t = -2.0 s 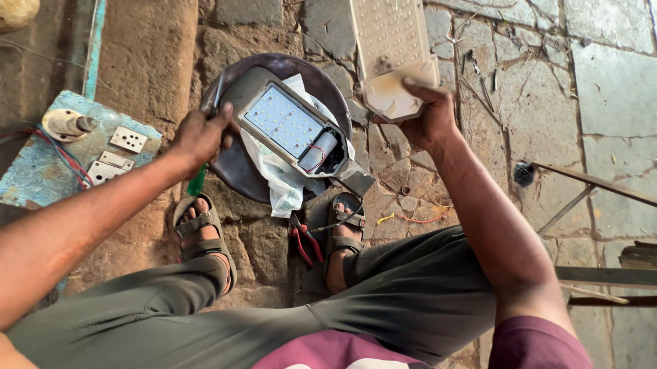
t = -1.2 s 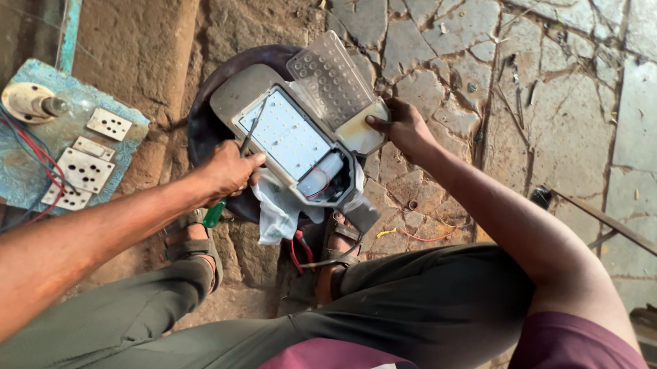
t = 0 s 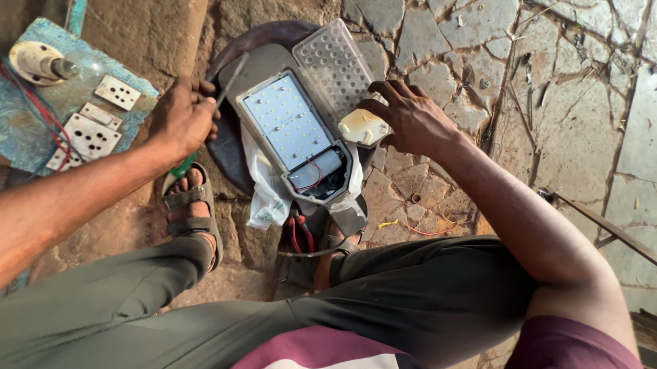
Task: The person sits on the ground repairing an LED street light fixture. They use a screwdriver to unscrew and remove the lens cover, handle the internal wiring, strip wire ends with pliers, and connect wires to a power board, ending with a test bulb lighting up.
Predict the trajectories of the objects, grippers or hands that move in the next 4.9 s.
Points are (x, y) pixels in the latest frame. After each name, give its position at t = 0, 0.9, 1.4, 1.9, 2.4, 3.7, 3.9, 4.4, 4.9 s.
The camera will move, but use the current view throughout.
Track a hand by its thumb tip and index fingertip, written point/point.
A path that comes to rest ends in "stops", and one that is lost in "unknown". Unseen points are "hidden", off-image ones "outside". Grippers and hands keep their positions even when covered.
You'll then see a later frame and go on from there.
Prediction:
green-handled screwdriver: (209, 115) (225, 99) (225, 107) stops
white LED driver module: (315, 170) (315, 170) (315, 170) (315, 170) (315, 170) (319, 166) (316, 167) (315, 172) (337, 165)
left hand: (213, 98)/(209, 91) (226, 97)/(212, 69) (280, 231)/(286, 206) (279, 218)/(273, 207) (276, 182)/(275, 178) (300, 177)/(291, 180) (297, 173)/(293, 178) (296, 165)/(291, 177) (276, 139)/(290, 173)
right hand: (384, 146)/(360, 104) (387, 203)/(383, 180) (377, 185)/(393, 145) (339, 184)/(338, 176) (322, 176)/(325, 186) (336, 173)/(340, 166) (321, 190)/(320, 167) (319, 191)/(314, 160) (338, 182)/(336, 154)

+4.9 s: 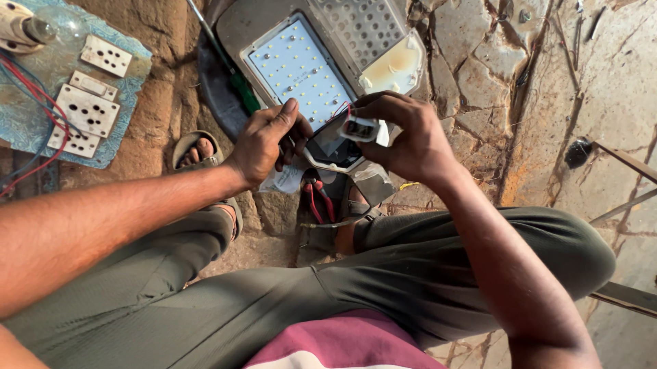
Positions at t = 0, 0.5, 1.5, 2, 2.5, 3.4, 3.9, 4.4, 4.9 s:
white LED driver module: (362, 128) (373, 123) (362, 133) (351, 135) (336, 140) (341, 135) stops
grey power cable with yellow wire end: (341, 222) (341, 222) (341, 222) (341, 222) (341, 222) (341, 222) (341, 222) (361, 210) (396, 232)
left hand: (290, 100)/(307, 138) (300, 101)/(306, 145) (305, 109)/(305, 147) (313, 114)/(312, 147) (302, 94)/(299, 145) (96, 65)/(170, 108) (115, 244)/(143, 211) unknown
right hand: (361, 146)/(358, 114) (377, 138)/(365, 110) (364, 156)/(365, 129) (354, 157)/(357, 130) (346, 156)/(339, 132) (307, 218)/(306, 207) (299, 228)/(300, 219) (331, 216)/(324, 199) (397, 215)/(399, 211)

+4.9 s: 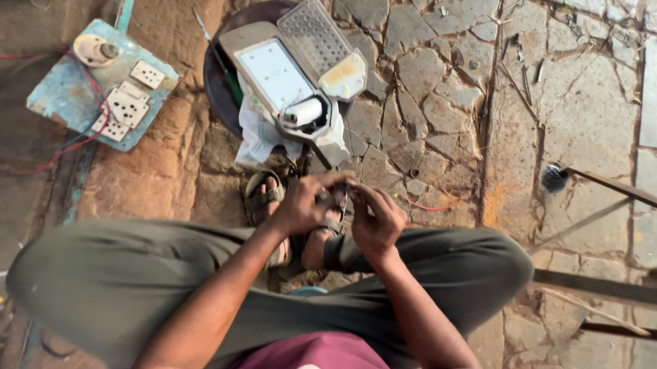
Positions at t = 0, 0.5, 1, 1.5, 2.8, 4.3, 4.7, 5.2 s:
left hand: (344, 194)/(350, 178) (345, 194)/(344, 190) (347, 198)/(348, 191) (341, 193)/(343, 186) (348, 185)/(346, 184) (340, 195)/(344, 190) (344, 194)/(348, 188) (348, 194)/(350, 189)
right hand: (355, 192)/(355, 184) (368, 200)/(366, 188) (369, 201)/(371, 192) (357, 195)/(360, 189) (355, 205)/(357, 202) (374, 185)/(365, 196) (365, 190)/(358, 176) (350, 191)/(361, 183)

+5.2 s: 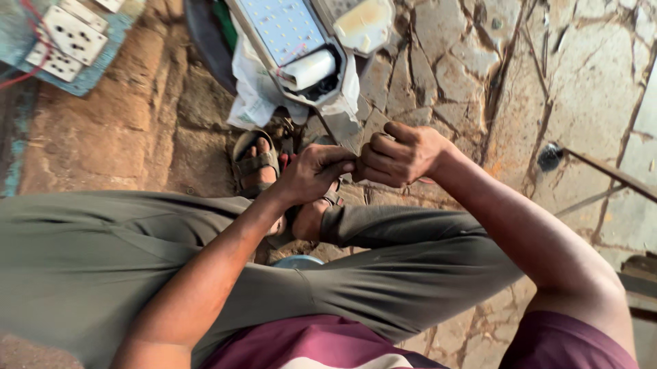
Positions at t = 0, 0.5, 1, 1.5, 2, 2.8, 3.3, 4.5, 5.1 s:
red-handled pliers: (286, 154) (286, 154) hidden hidden hidden (400, 196) (391, 174) (422, 229) (430, 203)
grey power cable with yellow wire end: (354, 164) (366, 172) (311, 125) (326, 150) (327, 120) (356, 123) (345, 133) (368, 189) (367, 180)
left hand: (353, 169)/(356, 164) (346, 186)/(366, 173) (312, 129)/(320, 134) (329, 158)/(336, 160) (328, 127)/(339, 126) (354, 131)/(364, 130) (343, 140)/(350, 141) (355, 196)/(370, 182) (353, 184)/(363, 176)
right hand: (357, 166)/(371, 159) (377, 162)/(387, 186) (393, 144)/(365, 163) (353, 176)/(352, 175) (308, 134)/(313, 131) (415, 241)/(394, 215) (384, 226)/(374, 204) (458, 273)/(429, 246) (479, 214)/(445, 190)

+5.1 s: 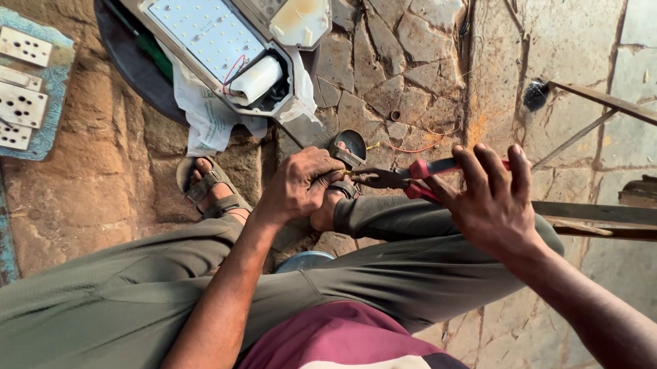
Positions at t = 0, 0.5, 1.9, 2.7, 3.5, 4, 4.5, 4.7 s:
red-handled pliers: (413, 180) (414, 181) (410, 201) (413, 177) (374, 171) (346, 153) (358, 184) (353, 183)
grey power cable with yellow wire end: (344, 172) (342, 171) (347, 179) (343, 168) (315, 156) (293, 150) (308, 157) (307, 152)
left hand: (332, 179)/(340, 169) (332, 178)/(340, 168) (333, 194)/(346, 171) (336, 173)/(339, 165) (312, 161)/(321, 156) (285, 152)/(296, 142) (339, 173)/(308, 171) (333, 170)/(301, 172)
right hand: (463, 181)/(424, 165) (457, 191)/(442, 174) (450, 225)/(435, 211) (458, 203)/(427, 171) (406, 199)/(384, 170) (386, 168)/(358, 147) (389, 212)/(371, 202) (380, 215)/(367, 211)

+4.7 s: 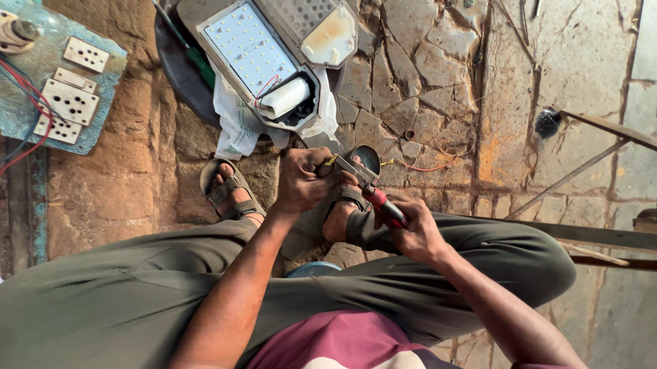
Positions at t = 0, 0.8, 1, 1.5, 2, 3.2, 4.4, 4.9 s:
red-handled pliers: (372, 192) (319, 179) (311, 206) stops
grey power cable with yellow wire end: (328, 161) (315, 146) (332, 155) (357, 191) (355, 195) (347, 180) (331, 173) (325, 157)
left hand: (352, 179)/(322, 180) (311, 154)/(326, 152) (328, 161)/(334, 161) (348, 206)/(355, 184) (331, 201)/(347, 185) (331, 187)/(343, 173) (319, 178)/(331, 167) (321, 163)/(324, 159)
right hand: (394, 227)/(381, 222) (312, 180)/(309, 183) (358, 156)/(356, 153) (361, 193)/(368, 192) (369, 189)/(366, 197) (361, 186)/(366, 173) (343, 168)/(335, 175) (339, 161)/(339, 150)

